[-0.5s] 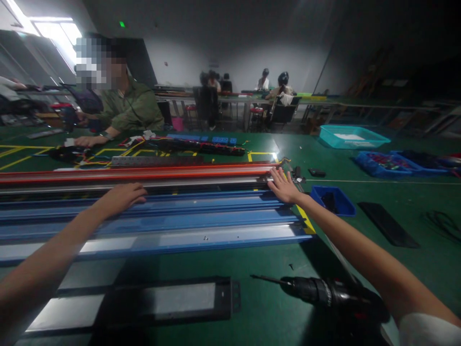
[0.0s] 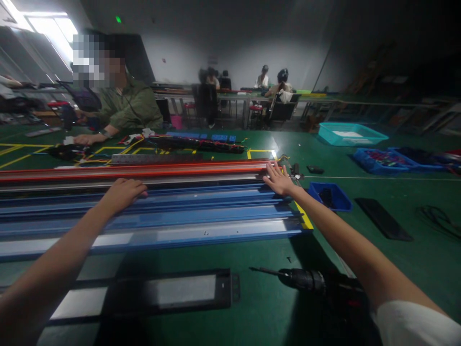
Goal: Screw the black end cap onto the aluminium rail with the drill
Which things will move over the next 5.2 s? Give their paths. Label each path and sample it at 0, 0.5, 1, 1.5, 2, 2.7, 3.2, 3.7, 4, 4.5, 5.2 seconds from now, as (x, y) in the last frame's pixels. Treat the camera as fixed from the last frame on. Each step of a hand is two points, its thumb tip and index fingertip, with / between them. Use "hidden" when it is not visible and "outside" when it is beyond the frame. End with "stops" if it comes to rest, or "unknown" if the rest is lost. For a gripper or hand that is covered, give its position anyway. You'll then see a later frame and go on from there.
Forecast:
long blue rail: (141, 201) (141, 201) (141, 201) (144, 193) (136, 192) (114, 216) stops
long blue rail: (134, 218) (134, 218) (134, 218) (134, 218) (134, 218) (115, 224) (119, 215) (123, 210) (124, 208) (116, 218) (116, 218)
long blue rail: (126, 240) (126, 240) (126, 240) (126, 240) (126, 240) (126, 240) (126, 240) (126, 240) (126, 240) (126, 240) (105, 247)
left hand: (144, 192)/(144, 192) (143, 188)/(149, 183) (145, 192)/(151, 185) unknown
right hand: (263, 177)/(266, 164) (261, 175)/(264, 163) (262, 175)/(261, 166) (263, 174)/(260, 167) (264, 172)/(267, 166) (271, 190)/(274, 175) (270, 185)/(273, 172) (269, 183)/(271, 170) (270, 182)/(271, 169) (268, 182)/(269, 169) (265, 202)/(270, 185)

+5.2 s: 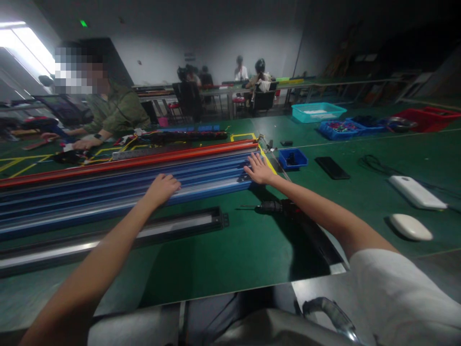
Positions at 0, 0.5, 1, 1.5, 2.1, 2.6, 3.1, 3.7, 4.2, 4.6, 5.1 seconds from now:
black cordless drill: (288, 209) (288, 209) (288, 209) (288, 209) (296, 213) (297, 212) (298, 216) (302, 224) (303, 229) (299, 226) (299, 226)
left hand: (177, 187)/(178, 190) (178, 183)/(180, 181) (178, 183)/(177, 185) (192, 187)/(194, 186) (244, 199)/(242, 199) (246, 206)/(240, 206) (230, 185)/(232, 196) (233, 200)/(231, 205) (225, 216)/(224, 220) (219, 215)/(223, 219) (219, 210)/(223, 214)
right hand: (244, 168)/(248, 157) (242, 165)/(246, 157) (242, 164)/(247, 162) (264, 175)/(269, 169) (297, 231)/(308, 230) (296, 226)/(305, 222) (304, 235)/(306, 228) (314, 221)/(296, 232) (314, 232)/(294, 238) (312, 229)/(294, 234) (310, 234)/(291, 237)

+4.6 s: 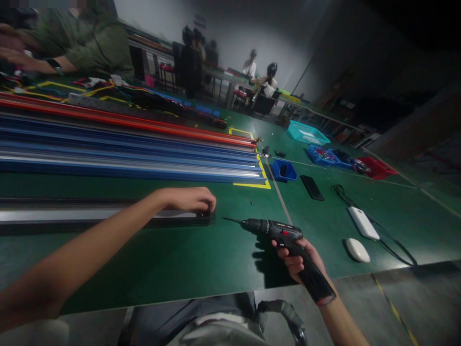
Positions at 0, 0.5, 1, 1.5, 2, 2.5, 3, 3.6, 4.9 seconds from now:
black cordless drill: (286, 237) (284, 237) (279, 233) (280, 235) (279, 235) (277, 233) (282, 208) (275, 200) (273, 199)
left hand: (208, 209)/(210, 214) (208, 203)/(211, 209) (208, 203)/(212, 206) (213, 208)/(216, 204) (213, 211)/(212, 206) (212, 211)/(211, 206) (212, 209)/(213, 203) (213, 205)/(211, 206) (215, 200)/(209, 208)
right hand: (294, 241)/(275, 242) (290, 245)/(271, 244) (284, 236)/(268, 239) (281, 233)/(265, 236) (282, 238)/(264, 234) (282, 237)/(270, 234) (285, 219)/(268, 210) (278, 208)/(267, 215) (277, 209)/(269, 218)

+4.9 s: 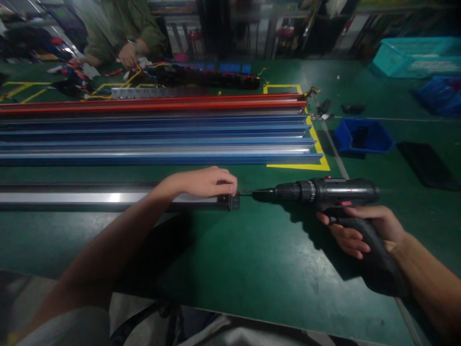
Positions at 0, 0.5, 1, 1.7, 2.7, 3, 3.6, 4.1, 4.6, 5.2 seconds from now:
black cordless drill: (339, 199) (339, 202) (337, 202) (334, 204) (331, 206) stops
right hand: (342, 208)/(325, 220) (339, 213)/(324, 223) (337, 213)/(322, 225) (337, 220)/(323, 228) (332, 222)/(318, 231) (331, 223)/(316, 232) (337, 232)/(313, 233) (336, 234)/(315, 234) stops

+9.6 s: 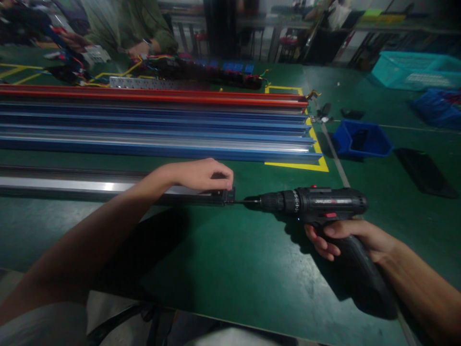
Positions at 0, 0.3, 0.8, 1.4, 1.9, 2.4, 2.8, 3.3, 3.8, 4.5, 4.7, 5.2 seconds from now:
left hand: (231, 186)/(229, 192) (232, 186)/(229, 192) (231, 186)/(229, 192) (231, 187)/(229, 192) (231, 187)/(230, 192) (231, 187)/(230, 192) (231, 185)/(231, 186) (221, 211)/(231, 191) (219, 207)/(230, 190) stops

